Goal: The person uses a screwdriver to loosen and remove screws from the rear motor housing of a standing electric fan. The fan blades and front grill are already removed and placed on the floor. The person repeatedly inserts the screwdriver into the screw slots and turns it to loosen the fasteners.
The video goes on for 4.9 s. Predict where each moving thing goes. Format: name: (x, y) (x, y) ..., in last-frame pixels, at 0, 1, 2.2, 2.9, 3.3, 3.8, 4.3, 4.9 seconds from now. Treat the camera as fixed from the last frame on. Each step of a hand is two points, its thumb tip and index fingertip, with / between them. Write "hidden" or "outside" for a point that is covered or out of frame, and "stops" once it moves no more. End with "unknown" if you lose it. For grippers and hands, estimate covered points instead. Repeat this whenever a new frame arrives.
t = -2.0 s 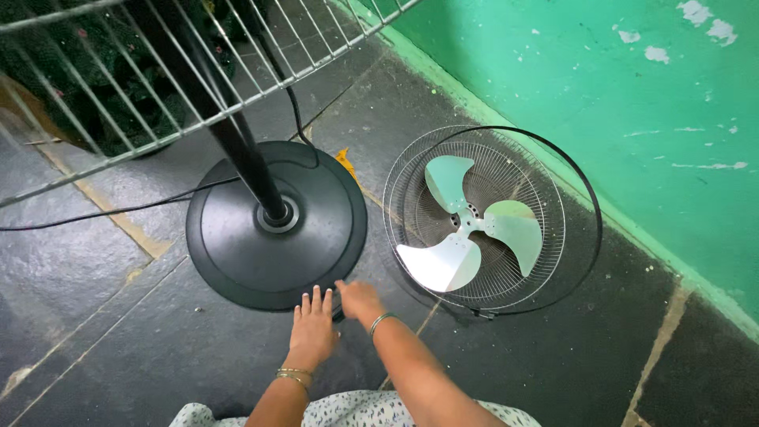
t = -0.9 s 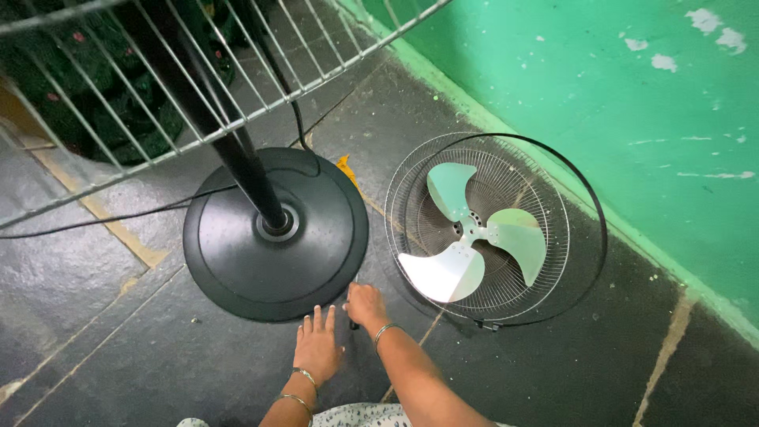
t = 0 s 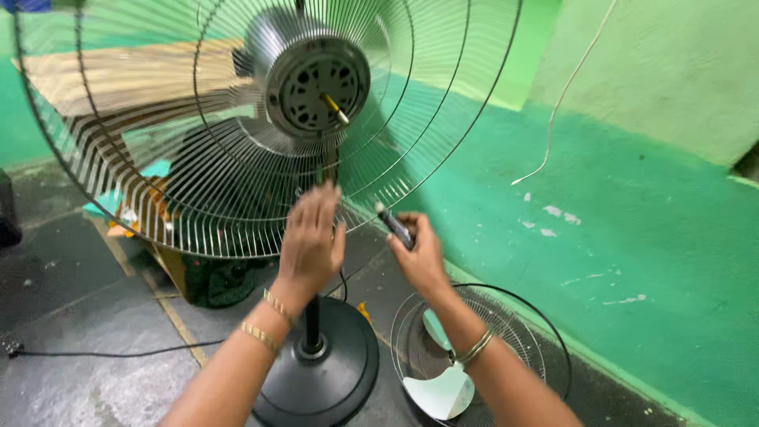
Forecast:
black-handled screwdriver: (391, 223) (408, 93) (409, 96) (401, 95) (401, 92) (400, 93) (400, 91) (402, 83)
left hand: (341, 229)/(335, 189) (339, 121)/(352, 80) (340, 125)/(356, 78) (336, 130)/(356, 78) stops
right hand: (392, 238)/(400, 220) (409, 107)/(421, 87) (409, 110)/(418, 92) (399, 105)/(421, 101) (405, 96)/(420, 109) (403, 95)/(416, 114) (401, 98)/(415, 107) (398, 96)/(412, 94)

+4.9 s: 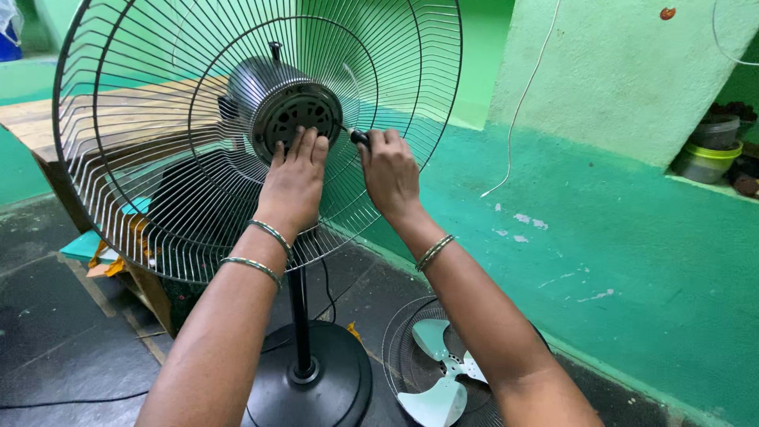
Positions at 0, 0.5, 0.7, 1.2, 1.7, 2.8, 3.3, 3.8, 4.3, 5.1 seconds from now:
black-handled screwdriver: (359, 138) (364, 146) (360, 146) (360, 152) (356, 145) (353, 152) (354, 141) stops
right hand: (359, 147)/(372, 144) (361, 152)/(372, 147) (358, 147)/(371, 161) (360, 150)/(355, 167) (358, 151)/(357, 148) (349, 156)/(357, 148) (361, 147)/(362, 133) stops

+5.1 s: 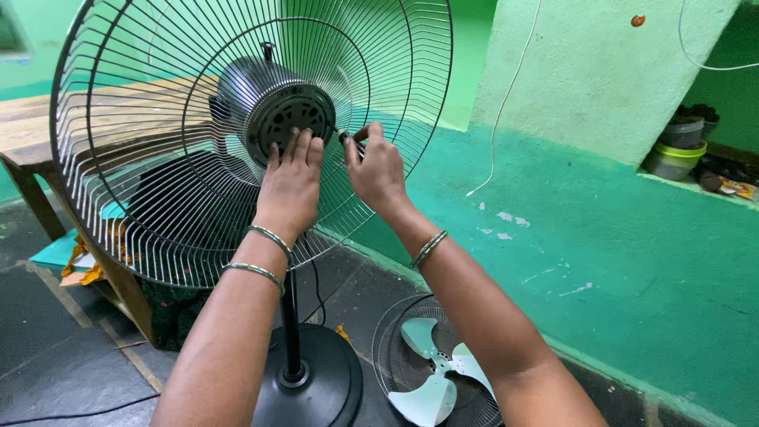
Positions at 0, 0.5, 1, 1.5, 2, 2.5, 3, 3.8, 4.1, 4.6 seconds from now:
black-handled screwdriver: (349, 141) (362, 135) (340, 128) (338, 127) (340, 127) (336, 130) stops
right hand: (350, 140)/(361, 136) (368, 140)/(371, 130) (335, 136)/(343, 126) (335, 134)/(345, 120) (335, 132)/(347, 121) (338, 134)/(344, 120) stops

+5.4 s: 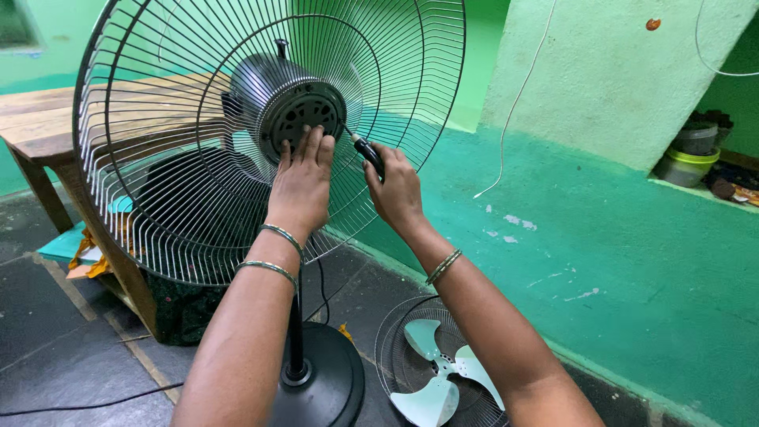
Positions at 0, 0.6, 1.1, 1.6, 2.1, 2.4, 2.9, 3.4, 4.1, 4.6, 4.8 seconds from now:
black-handled screwdriver: (364, 149) (362, 147) (359, 148) (350, 151) (347, 152) (345, 157) (356, 149) (358, 152) (360, 146) (363, 145) (367, 146)
right hand: (367, 159)/(373, 143) (363, 157)/(370, 141) (359, 159)/(368, 144) (345, 169)/(362, 150) (340, 172)/(360, 154) (340, 173)/(356, 168) (355, 165)/(368, 149) (357, 166)/(371, 151) (361, 162)/(372, 149) (370, 140)/(368, 156) (367, 156)/(378, 148)

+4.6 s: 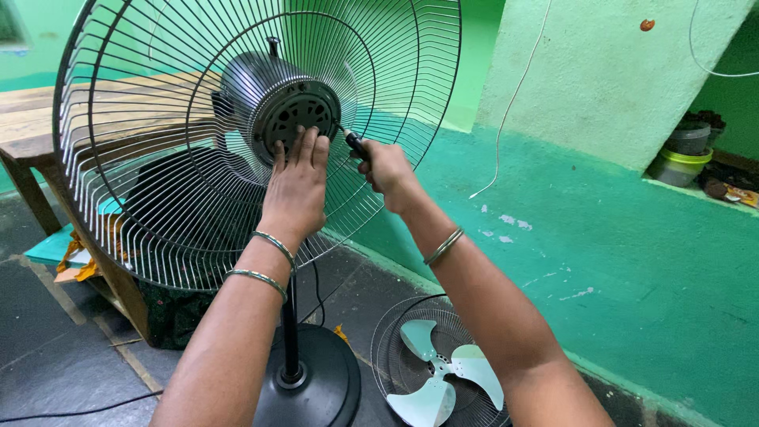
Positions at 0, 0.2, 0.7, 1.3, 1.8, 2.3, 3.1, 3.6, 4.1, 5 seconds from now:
right hand: (363, 140)/(361, 156) (360, 156)/(372, 147) (358, 137)/(361, 156) (360, 132)/(364, 148) (355, 138)/(365, 151) (357, 145)/(369, 142) (357, 136)/(363, 148) (350, 147)/(364, 144) (355, 140)/(349, 163) (350, 153)/(357, 148)

